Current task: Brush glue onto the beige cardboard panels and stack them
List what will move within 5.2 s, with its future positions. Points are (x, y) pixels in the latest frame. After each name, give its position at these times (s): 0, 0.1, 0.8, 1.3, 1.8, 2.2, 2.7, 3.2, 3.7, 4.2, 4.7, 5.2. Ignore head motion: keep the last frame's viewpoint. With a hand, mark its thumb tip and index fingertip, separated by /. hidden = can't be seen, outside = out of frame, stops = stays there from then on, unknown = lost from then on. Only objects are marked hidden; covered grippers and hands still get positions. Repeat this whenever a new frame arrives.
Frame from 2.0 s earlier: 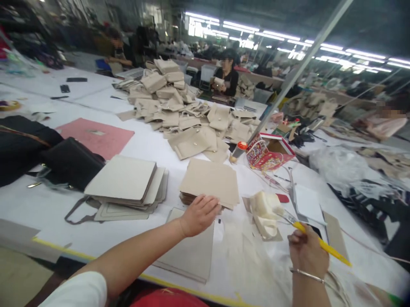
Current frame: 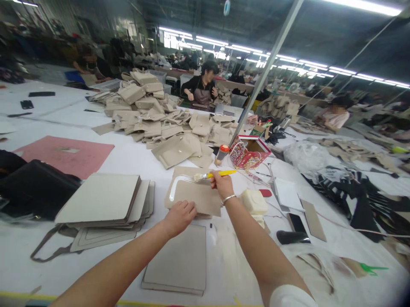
yellow glue brush: (215, 175) (209, 175) (244, 219) (223, 215) (230, 243) (215, 263) (207, 252) (205, 251) (206, 249) (207, 246) (177, 227) (232, 252)
beige cardboard panel: (194, 191) (194, 191) (194, 191) (162, 164) (188, 209) (180, 252) (178, 245) (176, 245) (180, 244) (177, 245) stops
left hand: (191, 214)/(193, 212) (191, 213)/(193, 212) (192, 211)/(195, 211) (152, 191)/(151, 189) (149, 236)/(150, 228) (152, 259)/(151, 263) (151, 249)/(149, 255) (153, 249)/(149, 256) (152, 250)/(149, 255) (151, 249)/(148, 248) (169, 263)/(173, 251) (170, 263)/(174, 252)
right hand: (213, 171)/(211, 174) (208, 171)/(206, 176) (238, 212)/(236, 214) (215, 213)/(216, 208) (216, 244)/(221, 240) (207, 261)/(210, 261) (200, 250)/(202, 250) (201, 250)/(202, 249) (200, 250)/(202, 248) (199, 248)/(206, 244) (175, 223)/(174, 224) (224, 248)/(224, 241)

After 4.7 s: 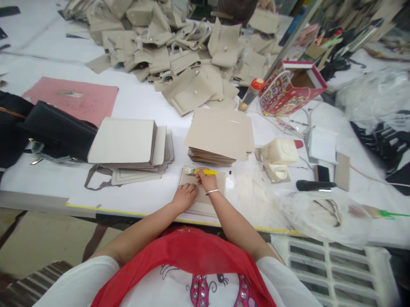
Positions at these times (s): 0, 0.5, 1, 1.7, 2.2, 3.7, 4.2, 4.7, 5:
yellow glue brush: (203, 172) (257, 195) (238, 195) (252, 199) (235, 182) (247, 184) (220, 195) (229, 203) (235, 200)
light grey bag panel: (122, 141) (122, 141) (122, 141) (122, 141) (122, 141) (122, 141) (129, 152) (200, 193) (205, 193)
translucent white strip: hidden hidden hidden (236, 198) (209, 177) (205, 174) (205, 174) hidden hidden
left hand: (197, 199)/(199, 191) (198, 199)/(201, 192) (199, 199)/(201, 191) (234, 205)/(228, 205) (196, 179)/(190, 181) (173, 175)/(170, 170) (138, 180)/(143, 177) (201, 217)/(205, 213) (196, 218)/(204, 206)
right hand: (201, 169)/(199, 170) (250, 191)/(249, 186) (235, 198)/(233, 195) (241, 200)/(246, 194) (228, 181)/(231, 179) (236, 181)/(242, 176) (208, 196)/(212, 190) (222, 202)/(223, 199) (228, 201)/(232, 196)

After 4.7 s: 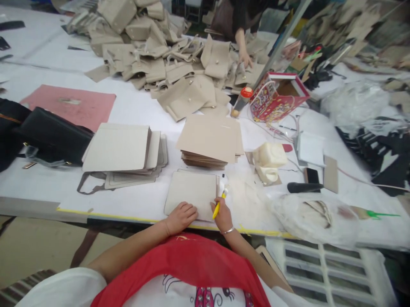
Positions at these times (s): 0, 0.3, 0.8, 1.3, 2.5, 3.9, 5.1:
yellow glue brush: (220, 204) (226, 201) (255, 136) (209, 110) (265, 142) (237, 203) (219, 197)
beige cardboard panel: (207, 137) (207, 137) (207, 137) (207, 137) (207, 137) (201, 189) (194, 191)
left hand: (193, 219)/(196, 215) (188, 221)/(196, 208) (217, 162)/(219, 154) (217, 157)/(217, 155) (220, 159)/(218, 155) (169, 187)/(172, 189) (173, 190)/(172, 194)
right hand: (213, 203)/(214, 201) (219, 202)/(223, 197) (250, 132)/(240, 135) (202, 108)/(202, 114) (260, 137)/(255, 134) (229, 200)/(231, 198) (216, 196)/(216, 195)

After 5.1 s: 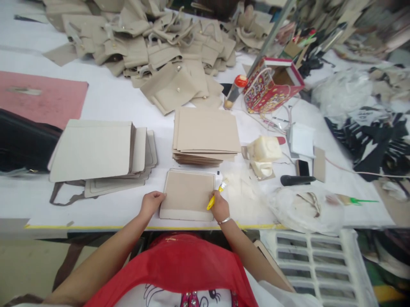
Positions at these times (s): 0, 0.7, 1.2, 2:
yellow glue brush: (215, 197) (212, 194) (222, 190) (226, 185)
left hand: (165, 194)/(164, 198) (165, 194)/(162, 197) (163, 193)/(164, 188) (186, 205)/(191, 196)
right hand: (211, 196)/(212, 195) (208, 197)/(210, 194) (212, 193)/(220, 189) (222, 182)/(221, 182)

